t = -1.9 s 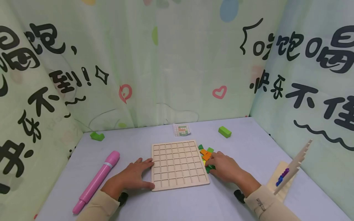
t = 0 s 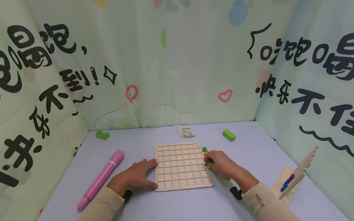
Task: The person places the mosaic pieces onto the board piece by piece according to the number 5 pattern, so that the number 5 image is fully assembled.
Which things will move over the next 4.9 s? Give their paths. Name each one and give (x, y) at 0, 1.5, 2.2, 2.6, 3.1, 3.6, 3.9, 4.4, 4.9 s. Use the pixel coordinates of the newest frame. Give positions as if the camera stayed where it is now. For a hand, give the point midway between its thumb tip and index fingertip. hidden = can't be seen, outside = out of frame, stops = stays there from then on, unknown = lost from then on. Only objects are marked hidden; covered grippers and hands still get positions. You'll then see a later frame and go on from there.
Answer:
dark green quarter-circle tile: (208, 162) (179, 152) (173, 152) stops
right hand: (211, 163) (183, 150) (177, 149) (177, 150) (177, 149) (184, 148) (193, 148) (213, 148) (218, 152)

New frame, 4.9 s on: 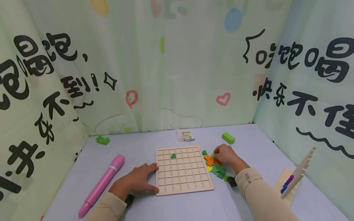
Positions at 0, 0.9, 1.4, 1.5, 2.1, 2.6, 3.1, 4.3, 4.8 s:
orange square tile: (207, 157) (206, 157) (208, 156) (208, 155) (199, 153) (188, 156) (177, 158) (172, 161) (173, 162)
right hand: (218, 154) (211, 156) (211, 157) (211, 156) (204, 152) (193, 154) (182, 156) (178, 158) (185, 157)

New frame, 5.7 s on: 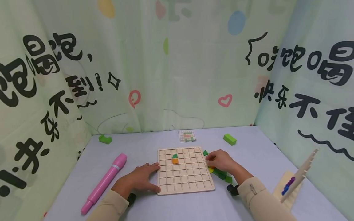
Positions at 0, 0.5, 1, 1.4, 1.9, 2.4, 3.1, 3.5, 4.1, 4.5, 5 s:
orange square tile: hidden (212, 165) (213, 165) (211, 165) (207, 162) (196, 161) (178, 165) (175, 166) stops
right hand: (210, 161) (215, 164) (216, 164) (215, 163) (212, 159) (201, 160) (184, 162) (181, 163) (181, 164) (186, 162) (204, 159)

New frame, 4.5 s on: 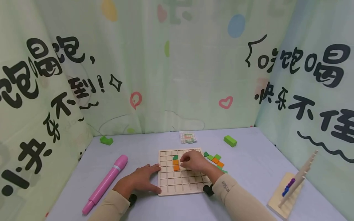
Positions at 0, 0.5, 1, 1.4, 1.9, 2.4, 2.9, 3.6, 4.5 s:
orange square tile: (220, 165) (220, 165) (220, 165) (220, 165) (219, 164) (217, 162) (208, 159) (190, 163) (182, 166)
right hand: (186, 163) (204, 160) (219, 159) (224, 163) (223, 164) (221, 161) (212, 158) (194, 161) (188, 164)

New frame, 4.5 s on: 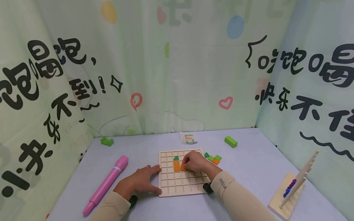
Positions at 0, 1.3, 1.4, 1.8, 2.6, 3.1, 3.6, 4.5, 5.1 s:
orange square tile: (216, 161) hidden hidden hidden (215, 161) (213, 161) (209, 157) (192, 165) (190, 168)
right hand: (188, 165) (198, 161) (202, 160) (216, 159) (220, 161) (218, 160) (214, 157) (197, 162) (195, 165)

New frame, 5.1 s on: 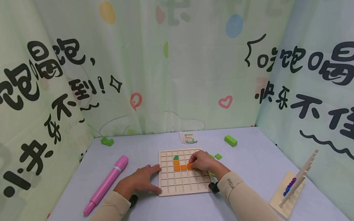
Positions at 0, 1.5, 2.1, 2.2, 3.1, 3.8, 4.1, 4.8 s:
light green square tile: (218, 157) (218, 157) (217, 156) (217, 155) (197, 156) (183, 156) stops
right hand: (195, 164) (218, 152) (222, 156) (221, 155) (202, 153) (189, 153) (186, 153) (189, 151)

